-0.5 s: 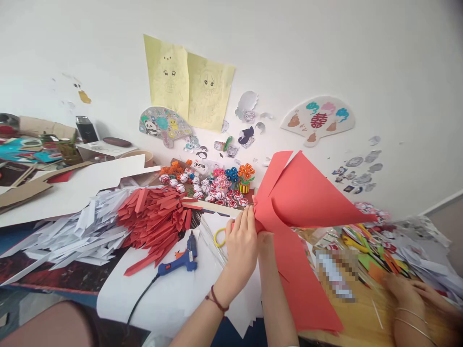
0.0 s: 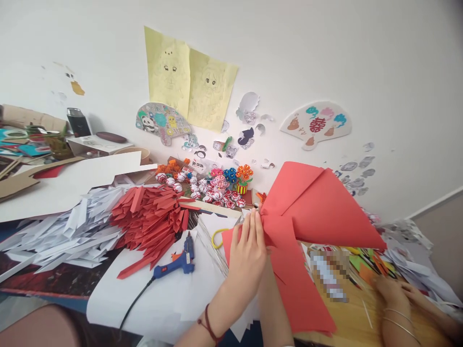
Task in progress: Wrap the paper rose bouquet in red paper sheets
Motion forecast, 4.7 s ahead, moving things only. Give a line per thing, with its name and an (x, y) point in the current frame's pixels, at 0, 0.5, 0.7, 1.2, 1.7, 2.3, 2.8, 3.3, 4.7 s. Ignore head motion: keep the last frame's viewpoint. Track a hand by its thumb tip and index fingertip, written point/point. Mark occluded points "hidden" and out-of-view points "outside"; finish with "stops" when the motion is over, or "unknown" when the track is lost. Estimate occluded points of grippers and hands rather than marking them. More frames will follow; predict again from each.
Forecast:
paper rose bouquet in red wrapping: hidden (279, 194) (273, 191) (261, 191) (266, 191) (268, 191) (273, 193) (277, 197) (284, 195)
small red paper sheet: (275, 232) (249, 219) (242, 218) (241, 226) (242, 221) (240, 222) (240, 225) (241, 230) (247, 223)
left hand: (259, 241)/(262, 215) (247, 218)/(245, 208) (243, 216)/(238, 208) (244, 214)/(239, 211) (249, 209)/(238, 210) (243, 210)/(241, 209) (245, 212)/(244, 213) (245, 219)/(244, 215) (248, 232)/(245, 218)

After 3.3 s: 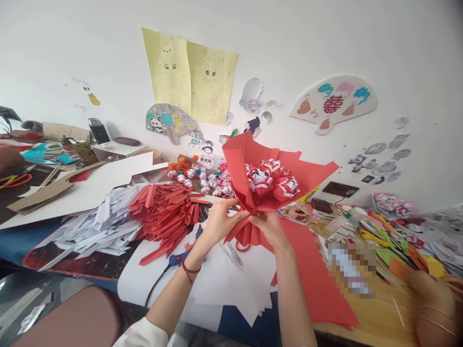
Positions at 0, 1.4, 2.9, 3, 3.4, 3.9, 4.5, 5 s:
paper rose bouquet in red wrapping: (268, 184) (290, 182) (280, 189) (281, 189) (284, 191) (278, 191) (279, 189) (273, 189)
small red paper sheet: (245, 222) (251, 214) (240, 215) (242, 215) (243, 231) (245, 223) (246, 217) (244, 219)
left hand: (249, 211)/(248, 207) (252, 223)/(248, 209) (242, 211)/(244, 215) (243, 213)/(246, 214) (250, 224)/(250, 216) (246, 221)/(241, 207) (241, 212)/(240, 209) (247, 216)/(246, 206)
right hand: (250, 215)/(247, 205) (255, 213)/(253, 200) (250, 214)/(247, 208) (250, 213)/(247, 208) (251, 216)/(249, 208) (248, 222)/(246, 218) (251, 220)/(248, 209) (250, 217)/(247, 206)

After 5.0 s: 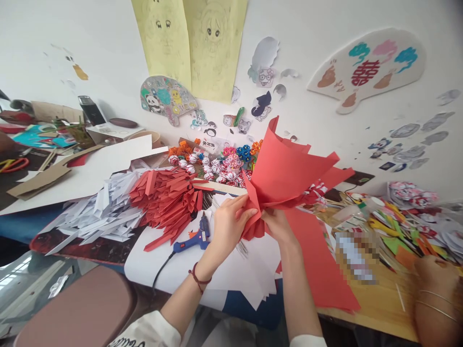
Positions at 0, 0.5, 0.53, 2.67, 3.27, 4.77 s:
paper rose bouquet in red wrapping: (287, 177) (277, 180) (277, 181) (293, 171) (285, 182) (296, 187)
small red paper sheet: (252, 210) (250, 222) (250, 223) (252, 207) stops
left hand: (256, 208)/(255, 196) (257, 207)/(257, 205) (257, 206)/(257, 205) (251, 214)/(251, 199) (245, 204)/(246, 217) (253, 210)/(241, 226)
right hand: (258, 208)/(254, 196) (258, 215)/(250, 200) (258, 215)/(250, 200) (255, 211)/(248, 203) (253, 212)/(250, 205) (261, 214)/(255, 206)

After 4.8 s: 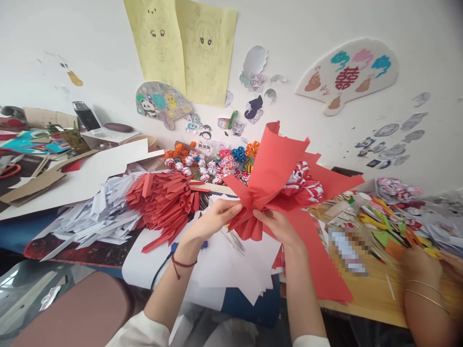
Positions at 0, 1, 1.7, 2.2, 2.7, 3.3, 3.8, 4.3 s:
small red paper sheet: (244, 205) (240, 212) (248, 213) (251, 206) (252, 203) (253, 201) (253, 200) (254, 207)
left hand: (246, 205)/(236, 222) (250, 209)/(248, 207) (247, 208)/(251, 187) (255, 215)/(262, 205) (253, 210)/(255, 192) (247, 201)/(255, 196) (249, 202)/(257, 193) (248, 203)/(258, 193)
right hand: (255, 210)/(249, 203) (254, 215)/(248, 207) (254, 212)/(250, 205) (253, 213)/(250, 200) (251, 209)/(249, 198) (252, 205)/(253, 196) (250, 203)/(251, 194) (253, 206)/(253, 198)

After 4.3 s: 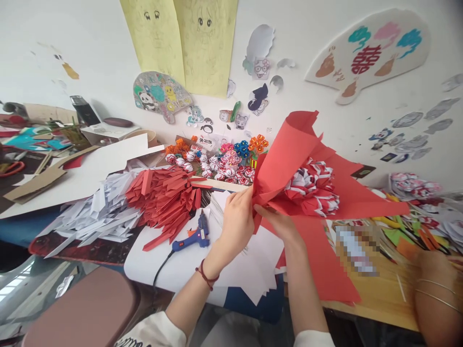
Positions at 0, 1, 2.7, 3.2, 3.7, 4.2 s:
paper rose bouquet in red wrapping: (300, 183) (302, 188) (302, 185) (306, 186) (311, 188) (317, 179)
small red paper sheet: (257, 207) (255, 205) (260, 201) (256, 200) (266, 196) (265, 193)
left hand: (250, 203)/(262, 192) (249, 205)/(262, 192) (254, 197)/(262, 196) (254, 196)/(257, 193) (257, 204)/(261, 189) (259, 215)/(262, 188)
right hand: (256, 206)/(256, 197) (266, 204)/(265, 193) (262, 201)/(264, 187) unknown

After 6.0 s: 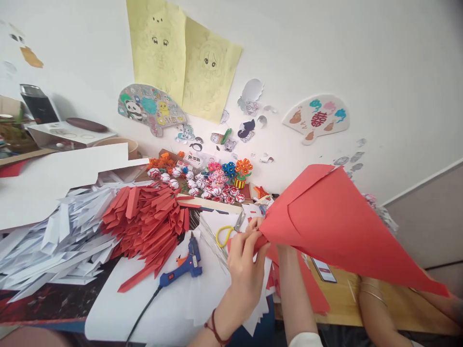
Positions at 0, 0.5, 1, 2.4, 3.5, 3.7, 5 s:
paper rose bouquet in red wrapping: hidden hidden hidden (288, 201) (292, 209) (287, 208) (243, 208)
small red paper sheet: (257, 238) (257, 243) (253, 225) (257, 235) (259, 237) (256, 236) (226, 240)
blue hot glue gun: (185, 265) (185, 265) (185, 265) (185, 265) (185, 265) (185, 265) (205, 278)
left hand: (262, 243)/(263, 233) (265, 244)/(258, 232) (255, 227)/(249, 217) (260, 223)/(259, 217) (225, 242)/(226, 231) (189, 272)/(189, 255) (190, 293)/(201, 270)

